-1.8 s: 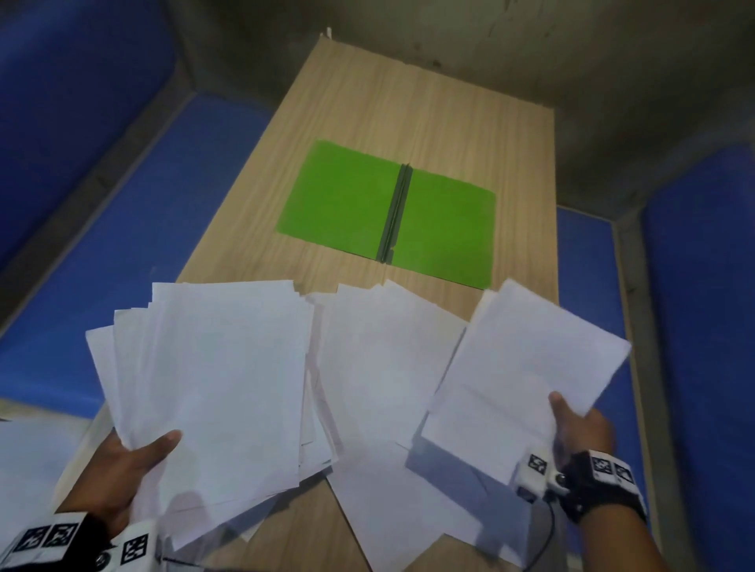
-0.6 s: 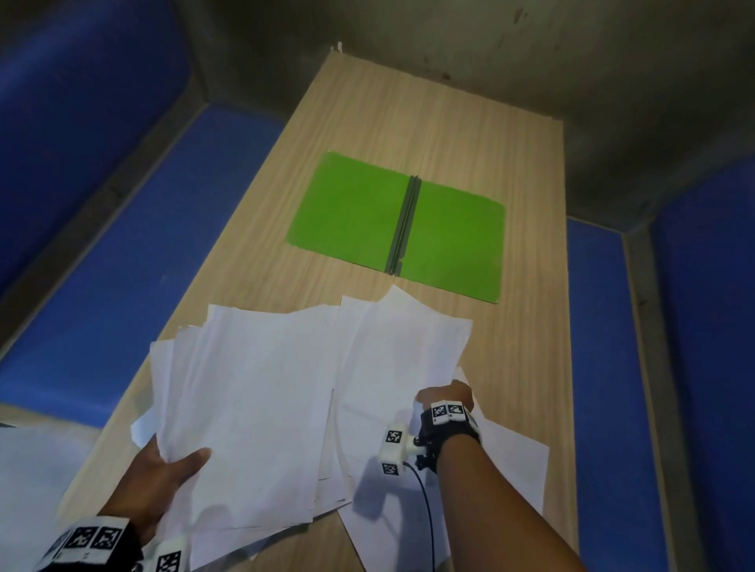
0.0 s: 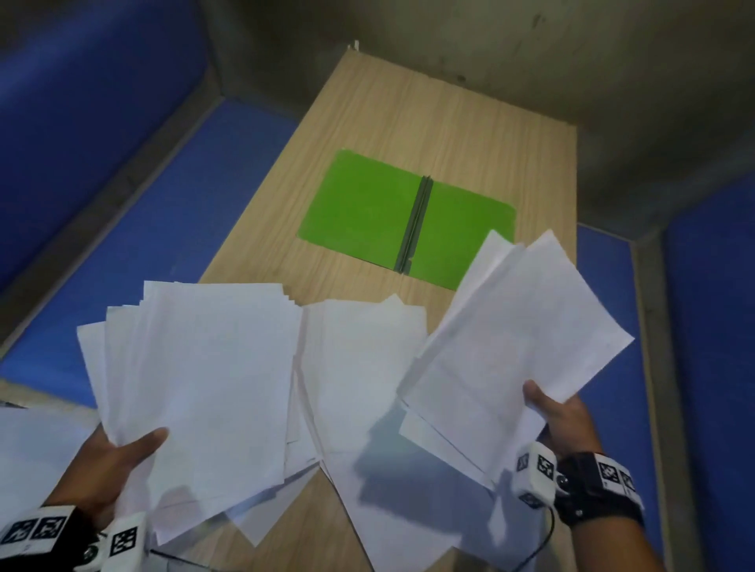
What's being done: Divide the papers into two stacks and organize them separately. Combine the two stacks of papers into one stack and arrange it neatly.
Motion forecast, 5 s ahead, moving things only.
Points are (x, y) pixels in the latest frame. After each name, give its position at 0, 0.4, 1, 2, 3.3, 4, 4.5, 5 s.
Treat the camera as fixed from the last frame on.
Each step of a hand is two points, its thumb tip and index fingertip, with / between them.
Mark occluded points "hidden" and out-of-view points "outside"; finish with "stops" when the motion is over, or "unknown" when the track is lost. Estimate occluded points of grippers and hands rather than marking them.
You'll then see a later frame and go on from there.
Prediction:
thick stack of white papers: (203, 401) (209, 401) (208, 401) (214, 402) (215, 385) (208, 385) (290, 370) (403, 410)
small bunch of white papers: (510, 354) (370, 394) (366, 394) (388, 462) (455, 449) (405, 459) (375, 397) hidden
left hand: (167, 431)/(152, 403) (172, 434)/(159, 411) (169, 436)/(156, 410) (174, 432)/(156, 406) (176, 420)/(161, 394) (163, 421)/(151, 399) (262, 395)/(251, 368) (341, 412)/(343, 389)
right hand: (524, 382)/(531, 366) (400, 394)/(423, 384) (411, 396)/(418, 385) (424, 472)/(445, 431) (484, 431)/(479, 430) (423, 408)/(407, 405) (423, 394)/(422, 356) (438, 440)/(460, 415)

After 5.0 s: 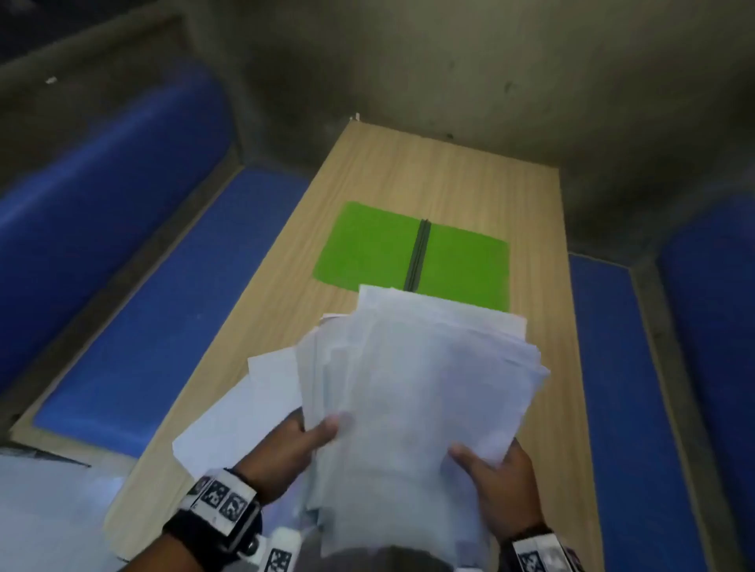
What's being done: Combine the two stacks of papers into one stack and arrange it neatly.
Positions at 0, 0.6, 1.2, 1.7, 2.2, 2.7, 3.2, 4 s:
thick stack of white papers: (413, 419) (420, 414) (427, 442) (423, 447) (421, 433) (425, 431) (422, 420) (241, 433)
few loose white sheets: (242, 419) (242, 419) (242, 419) (242, 419) (242, 419) (242, 419) (242, 419) (372, 424)
left hand: (357, 416)/(358, 402) (389, 422)/(379, 390) (398, 456)/(376, 411) (357, 382)/(355, 389) (378, 475)/(348, 376) (399, 441)/(385, 416) (395, 432)/(381, 410) (223, 436)/(208, 444)
right hand: (447, 448)/(466, 424) (446, 429)/(467, 408) (462, 460)/(474, 423) (503, 416)/(500, 425) (460, 465)/(490, 406) (447, 437)/(460, 418) (443, 439)/(455, 424) (413, 465)/(472, 432)

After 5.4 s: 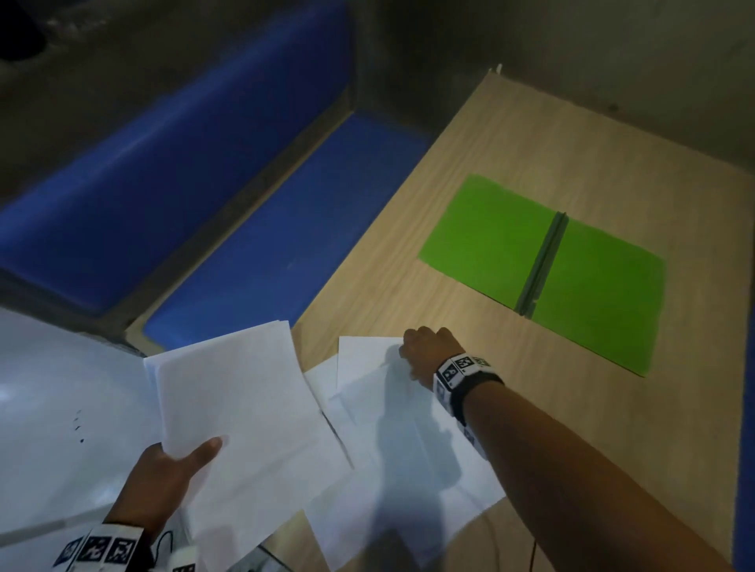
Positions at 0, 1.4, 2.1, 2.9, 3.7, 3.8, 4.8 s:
thick stack of white papers: (245, 434) (274, 436) (228, 373) (452, 497) (530, 456) (573, 455) (565, 477)
few loose white sheets: (403, 448) (412, 470) (435, 510) (470, 483) hidden hidden hidden
left hand: (223, 436)/(211, 447) (247, 434)/(238, 441) (207, 387)/(193, 391) (408, 423)/(402, 426) (485, 481)/(477, 416) (513, 475)/(505, 404) (517, 478)/(515, 447)
right hand: (417, 365)/(408, 354) (429, 419)/(428, 380) (497, 443)/(481, 447) (534, 513)/(563, 526) (550, 498)/(533, 470) (596, 524)/(553, 469) (581, 502)/(597, 478)

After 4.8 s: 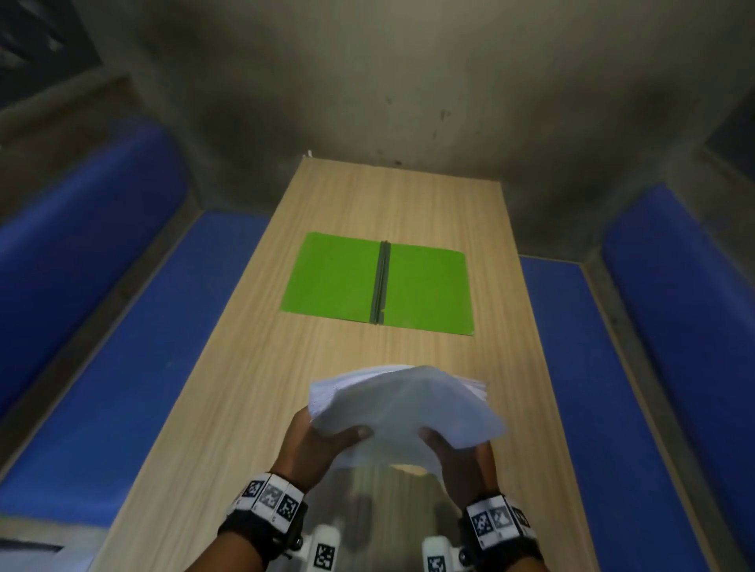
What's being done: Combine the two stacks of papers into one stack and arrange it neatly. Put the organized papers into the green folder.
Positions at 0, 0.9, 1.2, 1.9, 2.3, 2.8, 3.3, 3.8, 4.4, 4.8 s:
thick stack of white papers: (401, 415) (404, 418) (399, 415) (402, 415) (399, 403) (407, 370) (452, 400) (429, 436) (410, 441) (410, 440)
green folder: (380, 283) (380, 283) (380, 283) (380, 283) (380, 283) (380, 283) (376, 289) (353, 433) (352, 443) (350, 431)
left hand: (369, 433)/(359, 410) (348, 379)/(339, 367) (369, 444)/(344, 385) (369, 427)/(366, 409) (375, 398)/(364, 386) (388, 343)/(377, 352) (366, 344)/(361, 327) (317, 565)/(324, 524) (265, 486)/(214, 455) (268, 440)/(246, 444)
right hand: (415, 427)/(428, 408) (479, 399)/(461, 398) (449, 403)/(455, 395) (416, 422)/(435, 411) (436, 400)/(444, 379) (457, 400)/(450, 393) (500, 439)/(494, 426) (482, 481)/(473, 470) (459, 492)/(455, 484) (459, 485)/(464, 487)

